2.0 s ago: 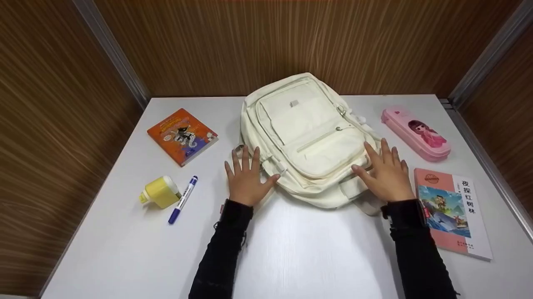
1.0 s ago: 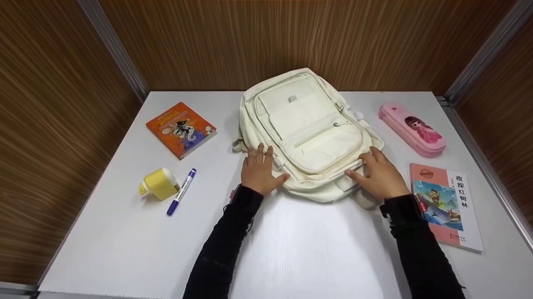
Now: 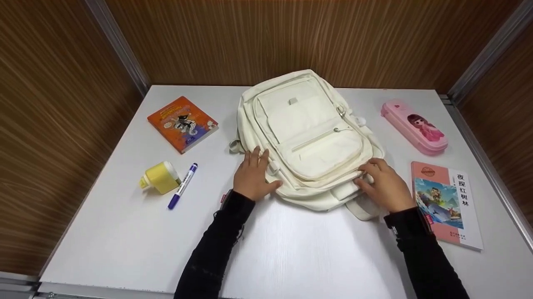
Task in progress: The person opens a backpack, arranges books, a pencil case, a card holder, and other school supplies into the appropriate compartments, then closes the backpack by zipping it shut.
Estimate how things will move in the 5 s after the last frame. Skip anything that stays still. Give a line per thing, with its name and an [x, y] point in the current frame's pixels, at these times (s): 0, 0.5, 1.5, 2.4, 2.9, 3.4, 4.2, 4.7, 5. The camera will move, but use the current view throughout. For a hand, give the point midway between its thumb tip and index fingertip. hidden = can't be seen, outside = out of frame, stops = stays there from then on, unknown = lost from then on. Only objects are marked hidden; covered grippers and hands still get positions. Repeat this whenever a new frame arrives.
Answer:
cream backpack: [306, 138] [304, 141] [303, 142] [298, 143] [297, 144] [296, 147] stops
left hand: [278, 164] [276, 167] [256, 158] [259, 168] [264, 179] [269, 187] [274, 192] [275, 195] [274, 190]
right hand: [361, 174] [360, 176] [339, 188] [348, 179] [354, 175] [359, 170] [363, 166] [363, 162] [363, 161]

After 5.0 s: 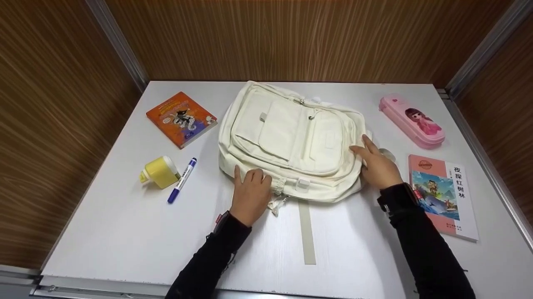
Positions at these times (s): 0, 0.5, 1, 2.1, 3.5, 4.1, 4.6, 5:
left hand: [272, 184] [272, 182] [272, 183] [269, 181] [268, 181] [269, 180] [262, 180] [257, 177]
right hand: [361, 154] [356, 157] [324, 177] [286, 208] [288, 206] [309, 205] [314, 206] [320, 209]

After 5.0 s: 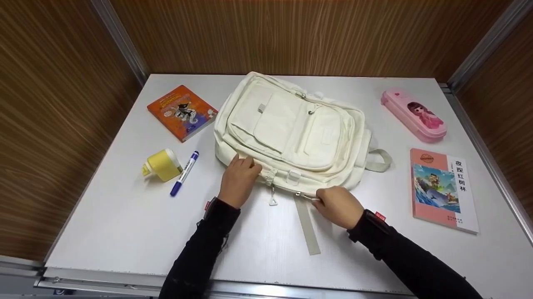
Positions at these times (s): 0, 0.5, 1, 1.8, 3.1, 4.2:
left hand: [260, 170] [250, 164] [249, 162] [252, 161] [314, 185] [310, 192]
right hand: [323, 202] [333, 205] [336, 204] [340, 201] [340, 197] [352, 186]

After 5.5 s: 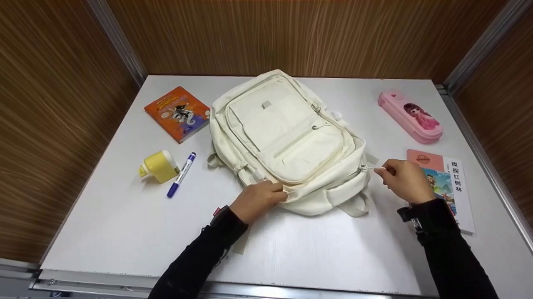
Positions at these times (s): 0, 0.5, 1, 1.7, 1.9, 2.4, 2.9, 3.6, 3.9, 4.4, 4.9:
cream backpack: [287, 141] [291, 142] [292, 142] [292, 141] [291, 141] [291, 140] [293, 142] [294, 144] [296, 144] [299, 147] [299, 148]
left hand: [284, 199] [266, 194] [262, 192] [265, 189] [293, 178] [347, 174] [345, 173] [347, 185] [346, 187] [339, 192] [335, 193]
right hand: [383, 171] [388, 173] [387, 173] [384, 182] [383, 183] [382, 183] [380, 183] [377, 180] [382, 179] [390, 176] [387, 171]

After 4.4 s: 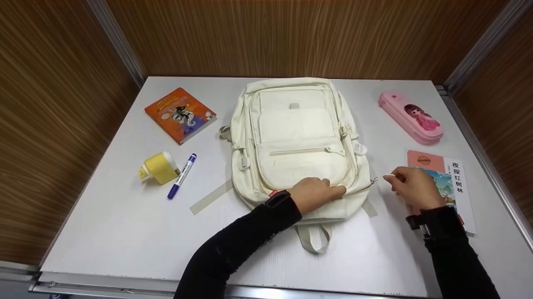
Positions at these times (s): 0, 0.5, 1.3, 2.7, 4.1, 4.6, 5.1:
left hand: [340, 194] [336, 194] [330, 197] [330, 197] [299, 186] [298, 182] [299, 180]
right hand: [391, 177] [388, 172] [387, 164] [386, 154] [341, 169] [319, 191] [322, 183]

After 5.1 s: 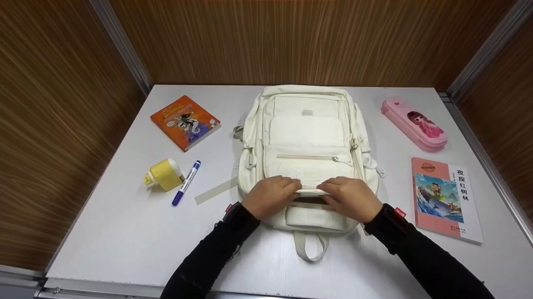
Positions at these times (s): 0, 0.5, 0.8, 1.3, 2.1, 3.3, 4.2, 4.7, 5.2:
left hand: [303, 187] [295, 181] [272, 160] [234, 134] [203, 132] [202, 137] [189, 137] stops
right hand: [326, 190] [329, 179] [331, 170] [332, 164] [332, 166] stops

